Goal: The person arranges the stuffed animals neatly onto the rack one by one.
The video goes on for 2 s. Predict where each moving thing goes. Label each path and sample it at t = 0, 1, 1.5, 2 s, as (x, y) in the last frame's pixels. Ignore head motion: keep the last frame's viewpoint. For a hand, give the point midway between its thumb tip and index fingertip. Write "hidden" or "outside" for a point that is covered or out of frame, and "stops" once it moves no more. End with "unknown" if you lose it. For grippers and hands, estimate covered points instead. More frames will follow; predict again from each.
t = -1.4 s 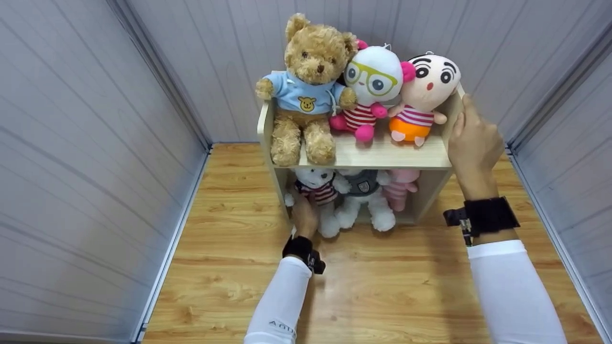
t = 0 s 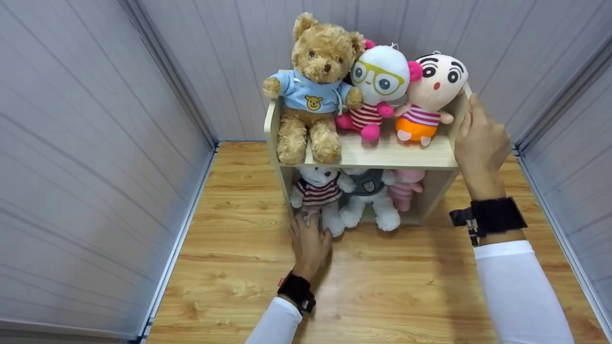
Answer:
left hand: (320, 220) (310, 229) (306, 231) (305, 231)

